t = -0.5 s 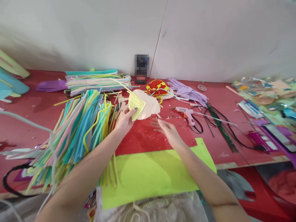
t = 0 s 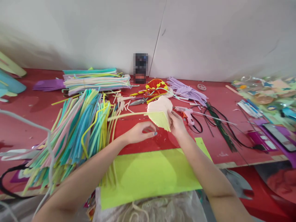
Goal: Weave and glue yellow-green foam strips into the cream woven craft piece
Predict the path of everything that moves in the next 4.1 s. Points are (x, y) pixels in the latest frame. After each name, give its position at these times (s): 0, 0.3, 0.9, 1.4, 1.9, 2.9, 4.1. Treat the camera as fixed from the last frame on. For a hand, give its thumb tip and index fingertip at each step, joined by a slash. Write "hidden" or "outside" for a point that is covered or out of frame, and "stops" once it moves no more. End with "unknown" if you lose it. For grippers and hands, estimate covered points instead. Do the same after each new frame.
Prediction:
cream and yellow-green woven craft piece: (160, 112) (160, 112) (149, 119) (152, 121) stops
pink hot glue gun: (187, 113) (187, 113) (187, 113) (187, 113) (186, 111) (183, 108) (180, 114)
yellow-green pipe cleaner strip: (140, 113) (141, 114) (132, 129) (129, 131) (128, 131) (151, 122) (152, 122)
left hand: (157, 134)/(156, 132) (165, 154)/(164, 153) (160, 141)/(162, 139) (155, 134)/(153, 122) (154, 133)/(150, 120) (150, 129)/(154, 129) (154, 121)/(154, 121)
right hand: (168, 111)/(168, 112) (169, 110)/(168, 112) (155, 115)/(156, 116) (164, 117)/(162, 118) unknown

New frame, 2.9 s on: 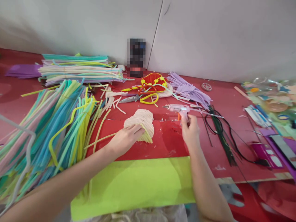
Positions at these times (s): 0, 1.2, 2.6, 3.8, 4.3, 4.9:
pink hot glue gun: (181, 111) (178, 118) (163, 121) stops
left hand: (138, 134)/(143, 133) (143, 125)/(144, 124) stops
right hand: (184, 117)/(186, 117) (173, 127)/(181, 121) (162, 130)/(169, 124) (165, 131)/(170, 125) stops

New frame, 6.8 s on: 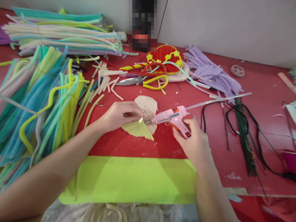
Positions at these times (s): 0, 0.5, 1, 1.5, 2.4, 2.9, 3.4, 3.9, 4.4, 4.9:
pink hot glue gun: (173, 118) (174, 119) (176, 120) (177, 121) (179, 124) (182, 124) (198, 110) stops
yellow-green pipe cleaner strip: (141, 120) (141, 121) (141, 122) (141, 122) (141, 122) (141, 121) (146, 124) (144, 124) (143, 122) (144, 121)
left hand: (140, 117)/(142, 118) (140, 118)/(142, 119) (140, 118)/(142, 119) (140, 118)/(142, 119) (141, 118)/(142, 119) (140, 118)/(142, 119) (142, 120)/(145, 120) (142, 124)/(147, 121) (138, 116)/(141, 116) (139, 116)/(142, 116)
right hand: (175, 129)/(181, 123) (176, 130)/(182, 125) (177, 131)/(183, 125) (178, 132)/(184, 127) (182, 135)/(187, 130) (185, 135)/(191, 130) (193, 115)/(203, 115) (151, 135)/(146, 131) (155, 135)/(150, 133) (158, 135)/(153, 134)

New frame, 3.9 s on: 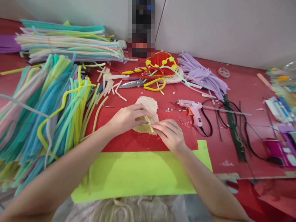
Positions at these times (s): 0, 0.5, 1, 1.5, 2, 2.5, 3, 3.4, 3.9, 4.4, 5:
left hand: (147, 120)/(150, 118) (142, 114)/(145, 114) (143, 115)/(145, 114) (143, 114)/(146, 115) (142, 114)/(146, 115) (142, 113)/(144, 113) (143, 114)/(144, 114) stops
right hand: (155, 130)/(151, 126) (158, 130)/(154, 128) (161, 130)/(156, 129) (161, 131)/(155, 130) (164, 130)/(155, 128) (156, 129)/(149, 121) (156, 130)/(149, 122) (155, 131)/(149, 124) (155, 131)/(149, 122) (156, 133)/(151, 130) (160, 132)/(158, 132)

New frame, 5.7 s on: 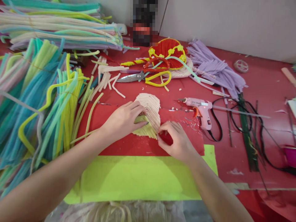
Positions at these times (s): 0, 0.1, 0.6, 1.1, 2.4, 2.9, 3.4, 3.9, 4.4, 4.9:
right hand: (161, 136)/(160, 134) (161, 135)/(160, 135) (160, 136)/(157, 130) (159, 135)/(153, 130) (159, 136)/(152, 130) (159, 136)/(155, 131) (159, 137)/(158, 135) (158, 137)/(156, 132) (159, 136)/(151, 130) (160, 136)/(152, 129)

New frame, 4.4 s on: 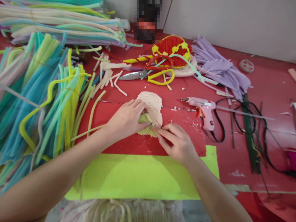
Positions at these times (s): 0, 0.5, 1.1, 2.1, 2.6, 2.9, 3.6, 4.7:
cream and yellow-green woven craft piece: (148, 115) (148, 115) (148, 115) (143, 114) (143, 114) (141, 113) (159, 98) (172, 81)
yellow-green pipe cleaner strip: (149, 118) (150, 120) (146, 116) (123, 122) (122, 123) (120, 125) (127, 103) (161, 23)
left hand: (148, 121)/(145, 114) (146, 116)/(146, 114) (133, 102)/(132, 101) (136, 99)/(132, 95) (136, 99)/(132, 95) (136, 98)/(132, 95) (117, 80)/(112, 80) (139, 101)/(137, 90)
right hand: (161, 136)/(153, 129) (162, 135)/(154, 128) (165, 121)/(163, 122) (160, 106)/(160, 104) (158, 106)/(158, 104) (159, 105)/(160, 102) (178, 97)/(175, 96) (169, 103)/(175, 90)

